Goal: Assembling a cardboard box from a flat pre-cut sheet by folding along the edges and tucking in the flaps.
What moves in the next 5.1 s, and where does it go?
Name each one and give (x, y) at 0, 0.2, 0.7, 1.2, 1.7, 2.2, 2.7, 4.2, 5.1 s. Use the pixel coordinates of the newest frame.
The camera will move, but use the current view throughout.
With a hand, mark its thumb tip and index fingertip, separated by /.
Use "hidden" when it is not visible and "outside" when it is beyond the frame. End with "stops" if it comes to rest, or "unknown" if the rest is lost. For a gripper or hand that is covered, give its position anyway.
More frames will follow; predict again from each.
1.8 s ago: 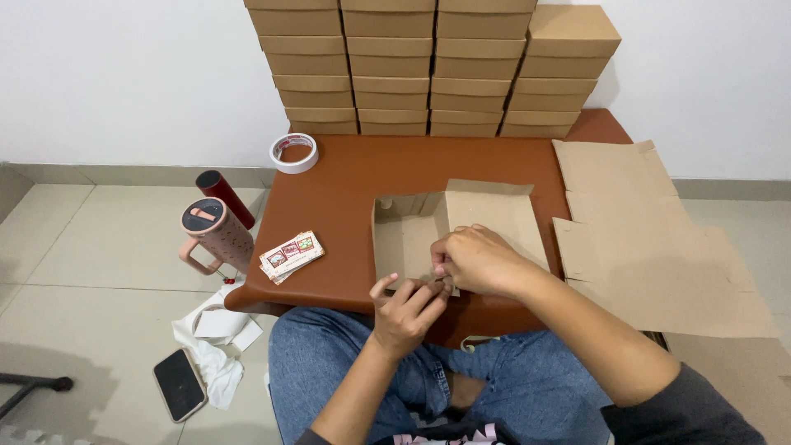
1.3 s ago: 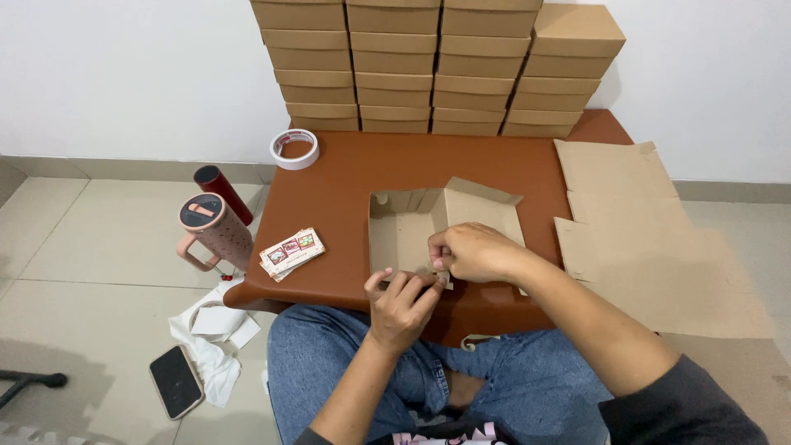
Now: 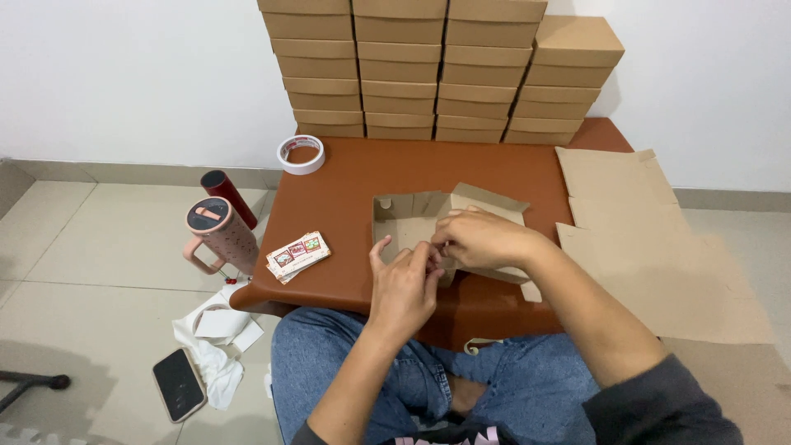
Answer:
left hand: (439, 272)/(436, 263) (446, 270)/(444, 259) (403, 289)/(417, 290) (426, 268)/(428, 256) (452, 263)/(446, 262) (452, 260)/(446, 262) (456, 266)/(455, 265) (460, 276)/(457, 269) (397, 301)/(399, 291)
right hand: (449, 253)/(442, 260) (461, 270)/(454, 263) (490, 254)/(483, 243) (533, 280)/(503, 269) (461, 283)/(463, 290) (461, 279)/(464, 291) (463, 273)/(464, 286) (465, 265)/(455, 270) (475, 277)/(470, 243)

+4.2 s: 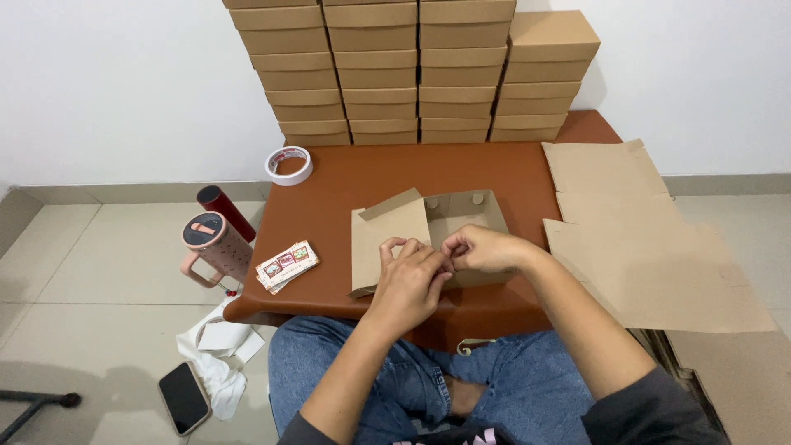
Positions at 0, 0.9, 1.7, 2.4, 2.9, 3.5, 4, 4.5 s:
left hand: (448, 277)/(444, 271) (386, 306)/(387, 296) (389, 294)/(384, 294) (397, 296)/(394, 295) (388, 306)/(385, 285) (390, 308)/(388, 285) (391, 305)/(389, 282) (409, 302)/(402, 280)
right hand: (455, 266)/(446, 272) (461, 277)/(454, 244) (405, 312)/(405, 315) (398, 293)/(404, 302) (410, 300)/(402, 296) (402, 293)/(391, 291) (396, 284)/(392, 280) (422, 302)/(416, 300)

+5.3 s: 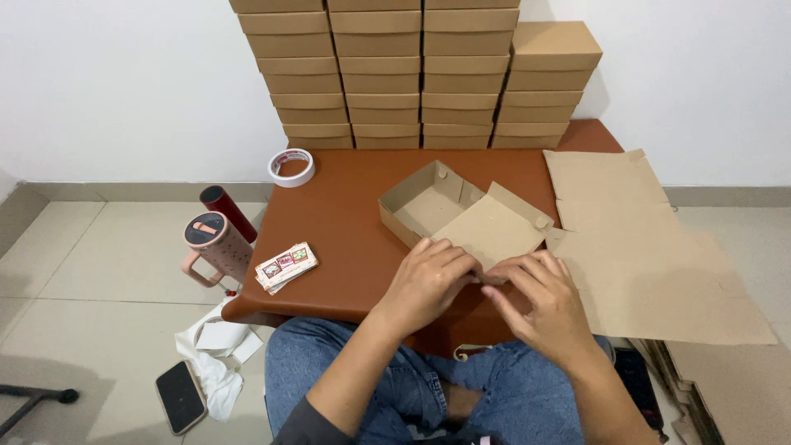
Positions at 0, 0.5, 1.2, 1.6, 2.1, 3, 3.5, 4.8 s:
brown cardboard box with hinged lid: (467, 222) (469, 218) (460, 223) (453, 232) (453, 228) stops
left hand: (473, 279)/(471, 273) (469, 277)/(473, 273) (474, 283)/(474, 291) (484, 291)/(479, 300) (483, 289)/(478, 297) (473, 294)/(480, 296) (478, 296)/(478, 294) (477, 297)/(471, 305)

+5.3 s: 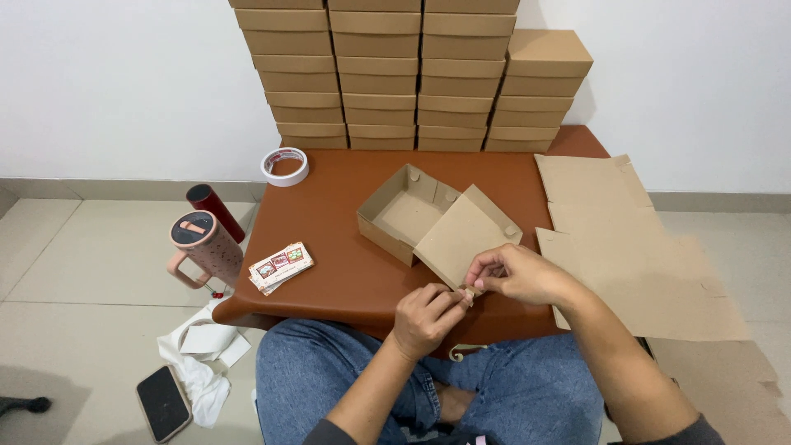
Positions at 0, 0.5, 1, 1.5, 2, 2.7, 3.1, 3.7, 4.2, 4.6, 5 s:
brown cardboard box with hinged lid: (441, 226) (441, 226) (439, 223) (438, 222) (431, 228) (428, 236) (438, 225) (429, 223) stops
left hand: (469, 295)/(463, 304) (468, 291)/(465, 301) (466, 286)/(465, 283) (463, 276)/(469, 277) (479, 272)/(481, 263) (444, 297)/(443, 283) (405, 275)/(419, 265) (268, 297)/(233, 245) (269, 286)/(250, 241) (273, 283)/(252, 244) (254, 278)/(245, 257)
right hand: (479, 286)/(475, 290) (478, 288)/(476, 291) (494, 281)/(481, 284) (497, 272)/(490, 276) (500, 276)/(495, 274) (461, 310)/(438, 273) (477, 282)/(480, 269) (295, 281)/(272, 233) (292, 282)/(281, 249) (289, 277)/(280, 248) (282, 273)/(271, 250)

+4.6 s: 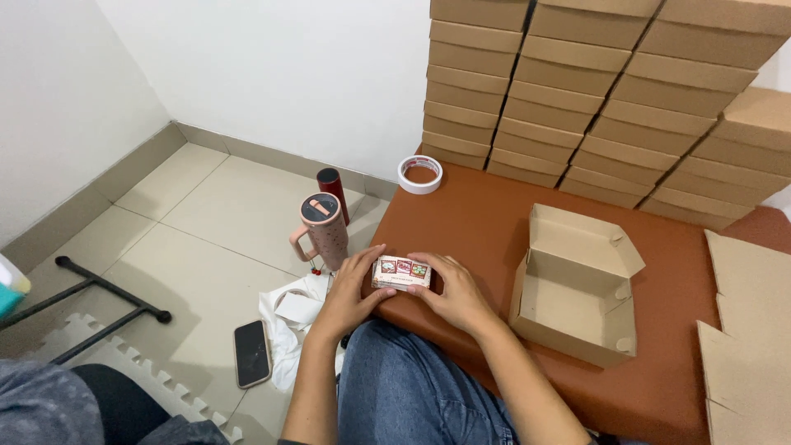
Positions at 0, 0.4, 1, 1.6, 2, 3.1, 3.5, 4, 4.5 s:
brown cardboard box with hinged lid: (577, 286) (577, 286) (577, 286) (577, 286) (579, 284) (574, 316) (574, 312) (572, 308) (566, 304)
single printed card: (403, 272) (407, 273) (555, 364) (555, 303) (566, 305) hidden hidden hidden hidden
left hand: (396, 294)/(385, 248) (383, 285)/(378, 261) (514, 365)/(510, 322) (526, 294)/(526, 301) (545, 251)/(534, 251) (511, 302)/(540, 278) (528, 339)/(538, 310) (519, 329)/(532, 306) (525, 339)/(527, 311)
right hand: (413, 293)/(411, 261) (411, 289)/(408, 264) (567, 392)/(571, 373) (569, 306)/(562, 309) (635, 277)/(640, 279) (656, 346)/(640, 299) (627, 369)/(626, 336) (631, 366)/(632, 334) (613, 364)/(622, 339)

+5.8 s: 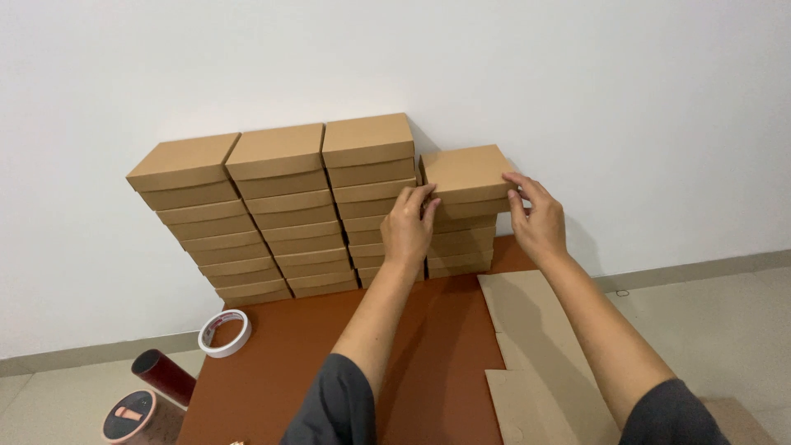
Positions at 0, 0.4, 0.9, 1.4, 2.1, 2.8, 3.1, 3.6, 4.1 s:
flat pre-cut cardboard sheet: (544, 365) (544, 365) (544, 365) (544, 365) (544, 365) (544, 365) (584, 400) (588, 393) (629, 356)
left hand: (438, 203)/(433, 189) (430, 194)/(429, 175) (418, 376)/(413, 353) (396, 436)/(373, 398) outside/(409, 411) outside/(513, 439) stops
right hand: (513, 193)/(505, 174) (506, 180)/(498, 163) (466, 377)/(463, 337) (404, 437)/(414, 395) outside outside/(549, 444) outside outside (742, 419)/(742, 408)

